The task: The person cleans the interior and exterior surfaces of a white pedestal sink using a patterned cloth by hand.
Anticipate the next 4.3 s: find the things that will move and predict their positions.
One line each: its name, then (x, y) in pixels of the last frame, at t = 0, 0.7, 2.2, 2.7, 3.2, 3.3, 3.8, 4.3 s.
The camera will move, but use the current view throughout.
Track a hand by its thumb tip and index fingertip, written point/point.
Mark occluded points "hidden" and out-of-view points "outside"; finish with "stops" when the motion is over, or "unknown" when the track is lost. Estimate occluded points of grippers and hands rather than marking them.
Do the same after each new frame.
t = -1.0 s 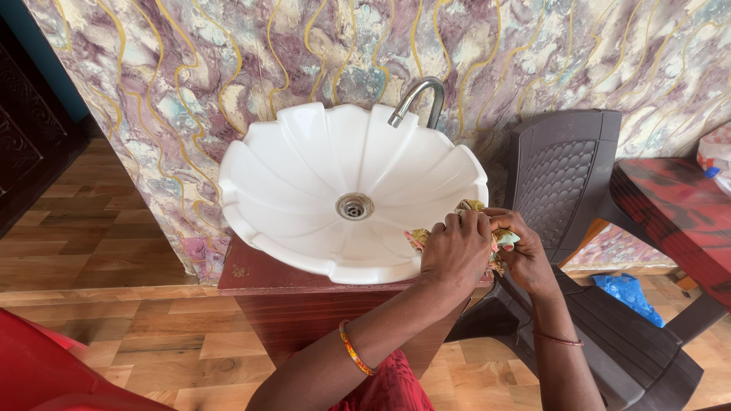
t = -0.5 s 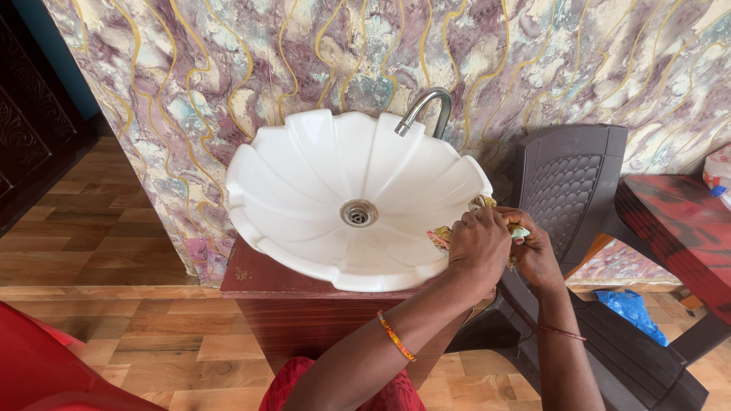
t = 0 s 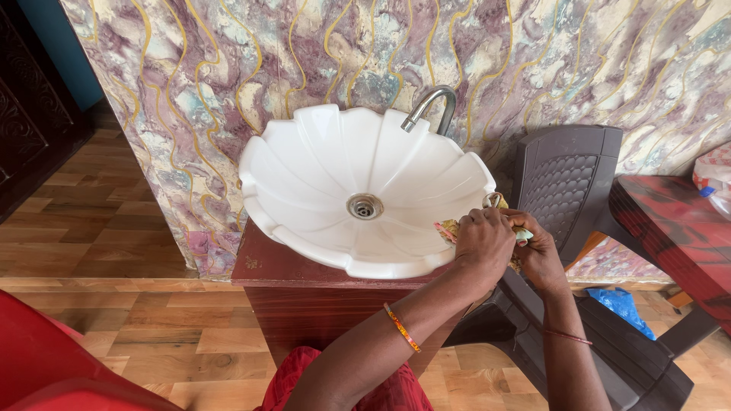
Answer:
patterned cloth: (493, 226) (468, 259) (266, 233) (248, 224) (270, 239) (276, 245) (339, 271) (386, 269)
left hand: (491, 246)/(486, 219) (447, 269)/(448, 249) (246, 248)/(273, 210) (233, 228)/(262, 196) (258, 260)/(276, 216) (261, 265)/(280, 221) (334, 314)/(341, 245) (390, 308)/(394, 257)
right hand: (507, 243)/(501, 225) (472, 282)/(466, 261) (285, 246)/(271, 220) (265, 236)/(258, 210) (287, 264)/(271, 232) (292, 263)/(276, 237) (370, 308)/(347, 269) (413, 309)/(402, 276)

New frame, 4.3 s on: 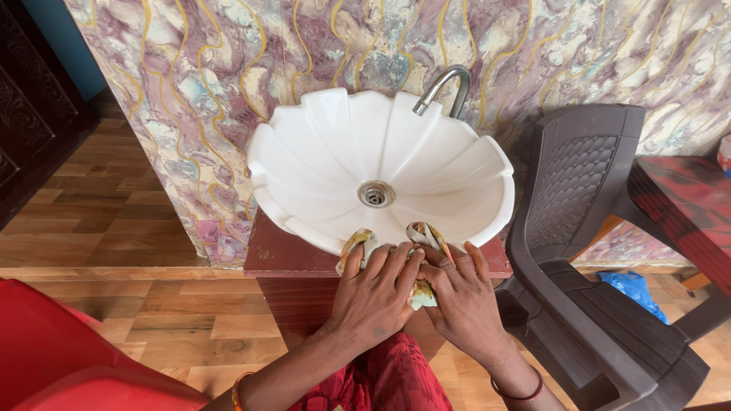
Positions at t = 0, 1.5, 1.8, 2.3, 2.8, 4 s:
patterned cloth: (405, 260) (503, 201) (515, 193) (498, 161) (465, 147) (401, 164)
left hand: (410, 299)/(414, 248) (514, 219)/(505, 191) (512, 191)/(508, 185) (494, 174)/(486, 159) (459, 151)/(456, 143) (391, 162)/(392, 161)
right hand: (433, 300)/(422, 268) (513, 207)/(515, 198) (516, 196)/(514, 184) (502, 167)/(496, 150) (471, 147)/(463, 135) (408, 175)/(415, 168)

